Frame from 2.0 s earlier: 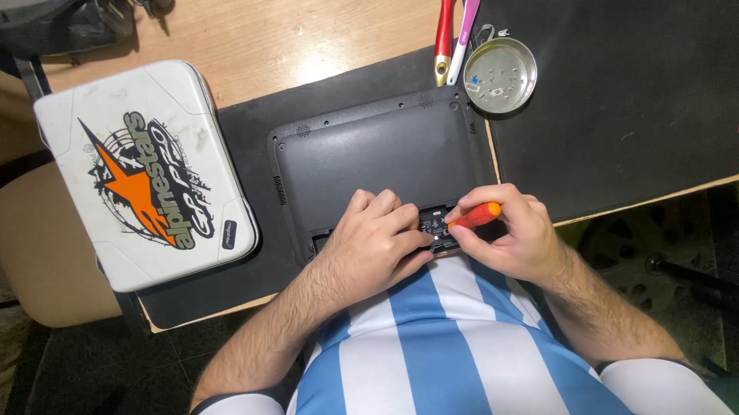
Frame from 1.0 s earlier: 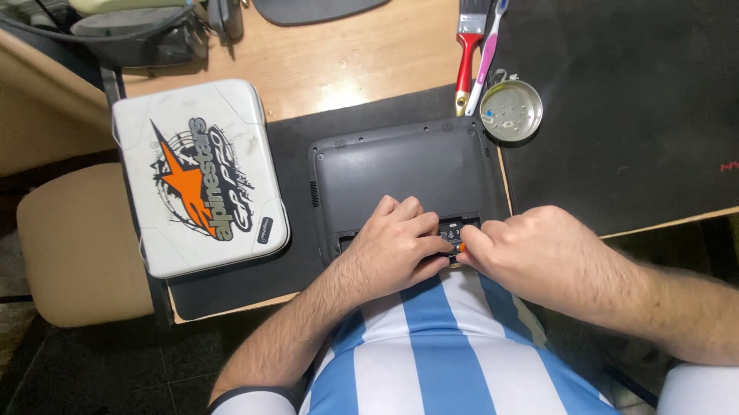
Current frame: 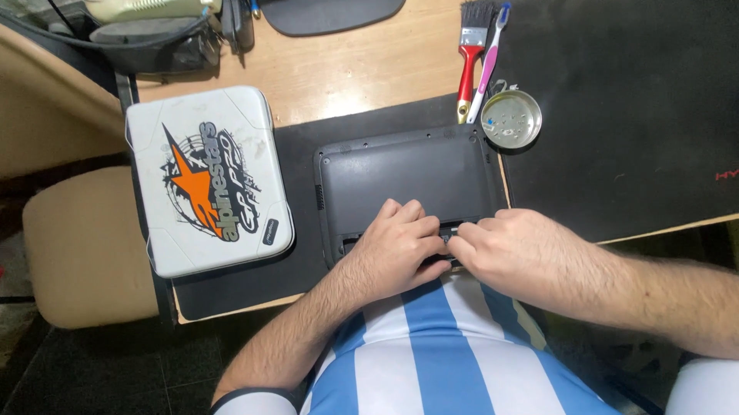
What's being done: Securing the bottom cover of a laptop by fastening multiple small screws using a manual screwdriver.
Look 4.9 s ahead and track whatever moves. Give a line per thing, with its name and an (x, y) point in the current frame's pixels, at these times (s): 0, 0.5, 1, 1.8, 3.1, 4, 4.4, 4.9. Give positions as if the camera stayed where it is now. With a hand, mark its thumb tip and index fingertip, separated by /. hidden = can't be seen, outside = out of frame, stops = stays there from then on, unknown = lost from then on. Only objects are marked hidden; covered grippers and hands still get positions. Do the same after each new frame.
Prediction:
left hand: (446, 262)/(437, 253) (436, 261)/(430, 255) (436, 256)/(425, 253) (434, 254)/(416, 254) (436, 253)/(418, 254) (436, 253)/(418, 255) (436, 272)/(425, 252) (401, 247)/(394, 261)
right hand: (477, 261)/(468, 251) (471, 257)/(450, 245) (456, 250)/(479, 258) (497, 260)/(487, 261) (486, 256)/(489, 267) (497, 263)/(484, 271) (505, 256)/(491, 255) (503, 199)/(513, 195)

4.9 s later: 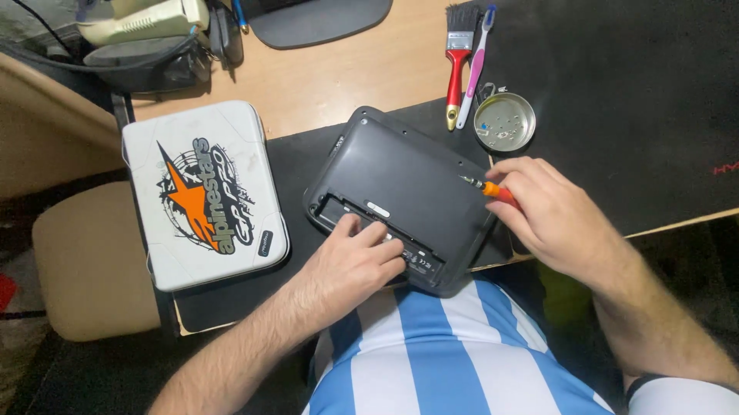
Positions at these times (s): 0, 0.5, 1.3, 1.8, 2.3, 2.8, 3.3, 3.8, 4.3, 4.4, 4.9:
dark grey laptop: (404, 201) (393, 203) (391, 220) (392, 239) (396, 226) stops
red and orange screwdriver: (494, 191) (477, 204) (481, 223) (578, 155) (563, 97) (555, 105) (565, 101) (550, 95) (450, 100) (448, 105) (455, 119)
left hand: (391, 256)/(385, 270) (349, 244)/(315, 206) (325, 196)/(348, 174) (357, 192)/(400, 182) (381, 174)/(414, 161) (388, 175)/(415, 159) (390, 176)/(415, 157) (398, 170)/(416, 152) (416, 153)/(406, 142) (415, 152)/(409, 142) (408, 155)/(407, 148)
right hand: (490, 206)/(500, 201) (468, 213)/(469, 214) (481, 233)/(482, 237) (586, 153)/(580, 152) (551, 89)/(565, 87) (539, 102)/(554, 96) (562, 87)/(575, 77) (549, 81)/(560, 68) (440, 102)/(451, 67) (438, 107)/(447, 72) (442, 125)/(459, 86)

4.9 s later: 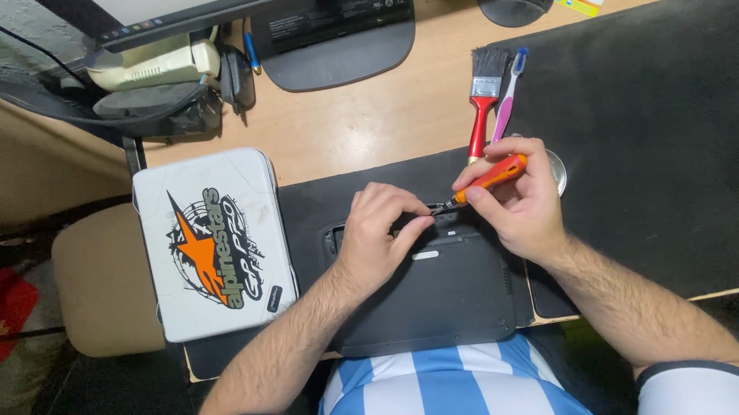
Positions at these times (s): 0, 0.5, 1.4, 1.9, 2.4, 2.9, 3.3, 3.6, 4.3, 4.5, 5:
red and orange screwdriver: (480, 184) (479, 191) (477, 207) (471, 215) (469, 220) (462, 215) (451, 216) (451, 214) (454, 221) stops
left hand: (428, 217)/(427, 212) (426, 215)/(426, 211) (449, 266)/(437, 230) (453, 271)/(440, 224) (456, 270)/(441, 219) stops
right hand: (466, 189)/(486, 150) (468, 195)/(489, 161) (455, 201)/(468, 190) (449, 206)/(457, 204) (448, 215)/(453, 212) (455, 211)/(452, 205) (454, 212)/(445, 213) (453, 213)/(445, 212) (451, 228)/(449, 232) (443, 228)/(439, 233) (442, 220)/(444, 226)

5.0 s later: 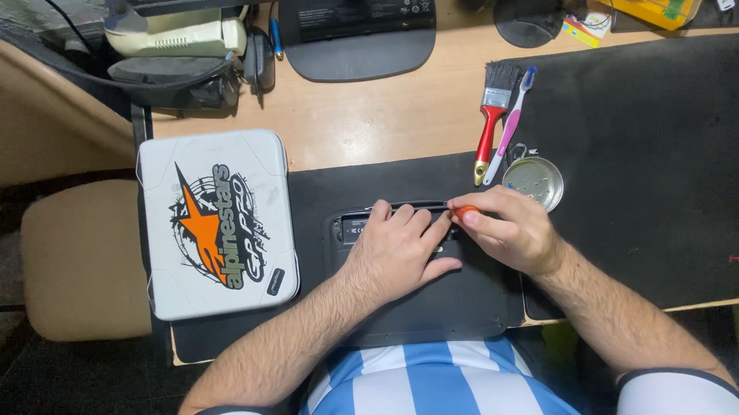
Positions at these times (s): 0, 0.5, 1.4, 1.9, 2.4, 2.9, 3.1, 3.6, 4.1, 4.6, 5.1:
red and orange screwdriver: (464, 213) (466, 211) (468, 211) (467, 209) (469, 214) (518, 186) (592, 154) (593, 152) (580, 156) (582, 153) (459, 167)
left hand: (462, 264)/(445, 219) (460, 263)/(445, 218) (462, 263)/(445, 217) (461, 264)/(438, 222) (461, 262)/(440, 220) (458, 261)/(439, 222) (458, 262)/(432, 227) (461, 264)/(434, 224) (455, 264)/(434, 224) (446, 244)/(431, 230) (399, 235)/(387, 213)
right hand: (452, 215)/(457, 217) (456, 212)/(470, 209) (451, 213)/(472, 209) (461, 217)/(472, 211) (457, 216)/(467, 214) (506, 190)/(553, 172) (593, 148)/(637, 131) (587, 151)/(613, 122) (572, 157)/(602, 126) (576, 154)/(610, 122) (454, 170)/(467, 130)

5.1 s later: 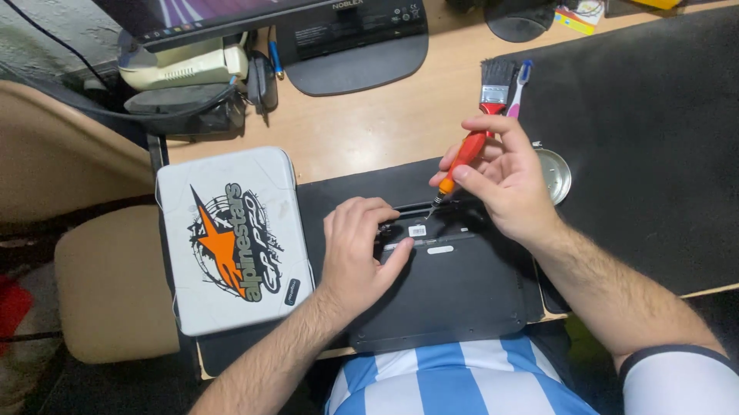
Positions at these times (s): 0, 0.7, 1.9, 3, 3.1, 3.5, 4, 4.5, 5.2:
red and orange screwdriver: (460, 167) (444, 187) (447, 207) (458, 211) (455, 213) (437, 214) (434, 215) stops
left hand: (407, 238)/(394, 217) (415, 240)/(410, 225) (413, 239)/(410, 237) (417, 247)/(403, 232) (424, 252)/(410, 232) (436, 262)/(419, 229) (438, 262)/(420, 225) (441, 265)/(419, 225) (435, 261)/(415, 229)
right hand: (455, 170)/(464, 131) (442, 193)/(454, 146) (440, 220)/(467, 170) (448, 219)/(482, 190) (444, 219)/(474, 195) (431, 217)/(445, 204) (429, 220)/(436, 209) (425, 223)/(422, 219) (428, 223)/(427, 220)

